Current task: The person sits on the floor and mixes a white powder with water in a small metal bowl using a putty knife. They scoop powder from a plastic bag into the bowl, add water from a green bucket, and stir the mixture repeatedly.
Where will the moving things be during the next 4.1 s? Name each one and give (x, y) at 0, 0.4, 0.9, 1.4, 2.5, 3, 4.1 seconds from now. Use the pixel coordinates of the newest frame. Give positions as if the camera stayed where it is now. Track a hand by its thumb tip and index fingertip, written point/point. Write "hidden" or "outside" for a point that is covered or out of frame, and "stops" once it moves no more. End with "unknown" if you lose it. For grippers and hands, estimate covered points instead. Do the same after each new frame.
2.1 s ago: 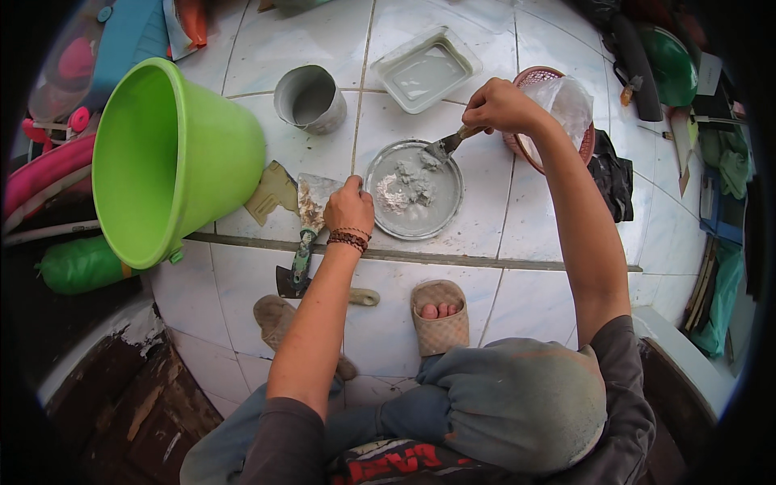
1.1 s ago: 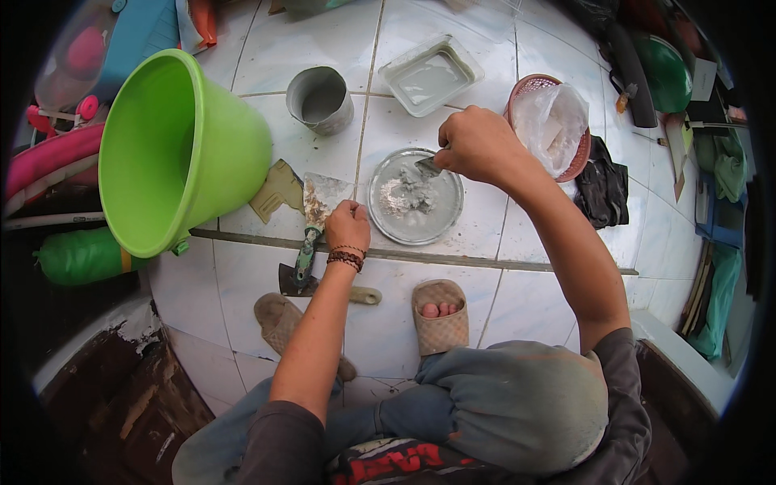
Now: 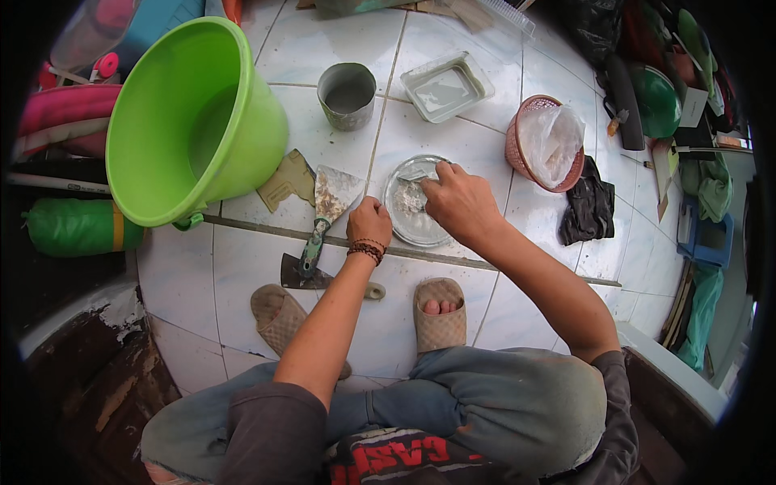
small putty knife with wooden handle: (422, 181) (425, 188) (440, 188) (445, 191) (467, 211) (456, 219) (446, 167)
left hand: (382, 208)/(378, 207) (382, 207)/(378, 208) (381, 207)/(378, 208) (381, 206)/(379, 207) (375, 199)/(372, 201) (372, 192)/(369, 192) (382, 205)/(377, 197)
right hand: (437, 200)/(437, 196) (440, 212)/(438, 204) (452, 210)/(454, 204) (455, 214)/(454, 202) (477, 238)/(471, 220) (475, 242)/(467, 227) (459, 165)/(462, 164)

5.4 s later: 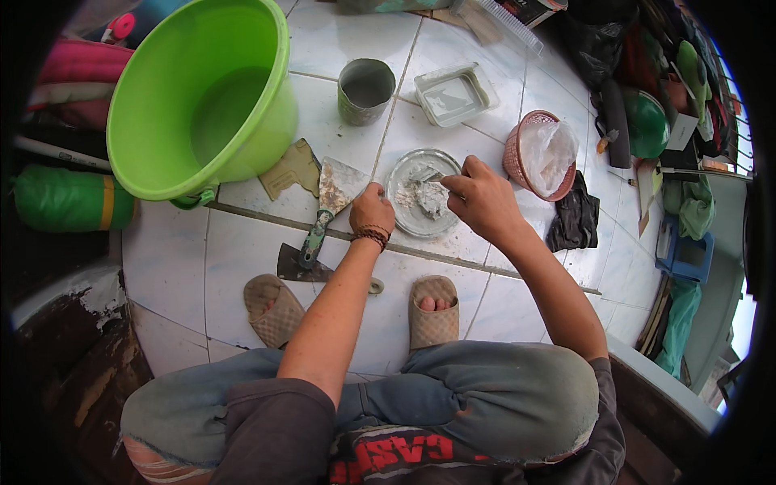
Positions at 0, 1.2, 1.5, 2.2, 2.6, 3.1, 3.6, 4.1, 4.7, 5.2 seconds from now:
small putty knife with wooden handle: (440, 178) (438, 196) (435, 188) (466, 187) (480, 198) (468, 209) (458, 200) (456, 192) (459, 208) (463, 199)
right hand: (455, 198)/(443, 184) (448, 214)/(446, 202) (445, 209)/(440, 196) (468, 196)/(472, 189) (495, 196)/(496, 194) (482, 208)/(475, 208) (465, 218)/(466, 204) (464, 212)/(458, 201) (468, 227)/(461, 215) (470, 220)/(465, 209)

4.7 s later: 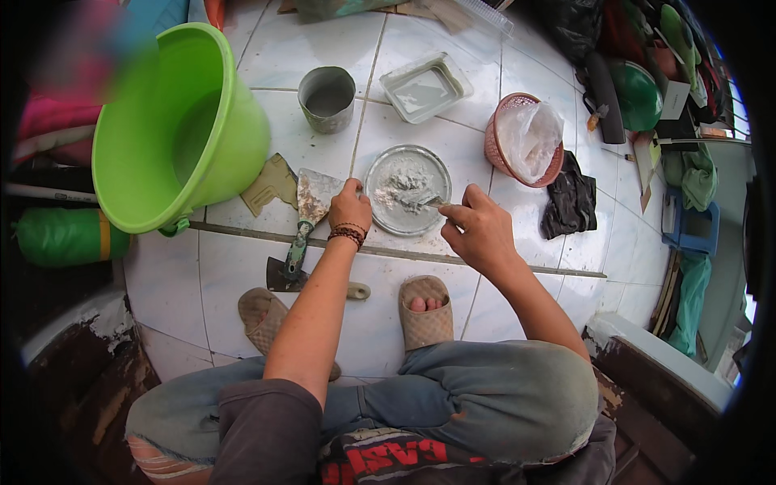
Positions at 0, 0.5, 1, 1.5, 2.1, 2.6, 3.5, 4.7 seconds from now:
small putty knife with wooden handle: (438, 205) (441, 195) (436, 198) (432, 200) (442, 209) (446, 223) (434, 223) (399, 202)

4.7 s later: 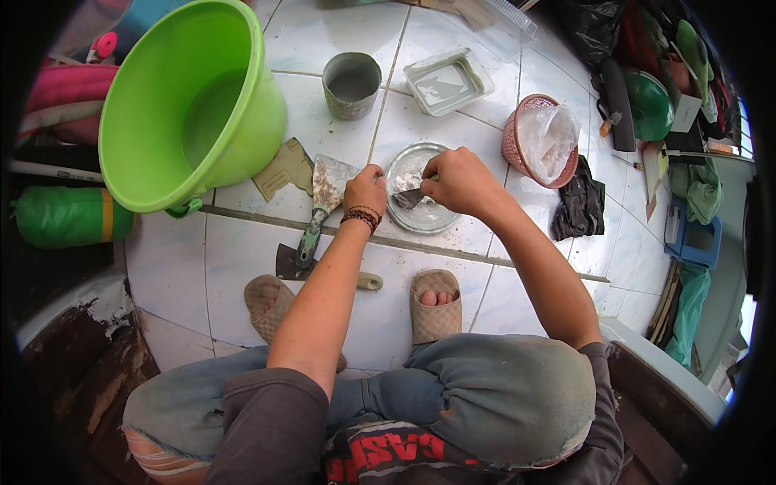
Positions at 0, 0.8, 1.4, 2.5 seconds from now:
small putty knife with wooden handle: (417, 194) (431, 181) (437, 171) (475, 197)
right hand: (429, 187)/(431, 182) (447, 174)/(448, 177) (453, 191)/(450, 185) (484, 219)/(478, 194)

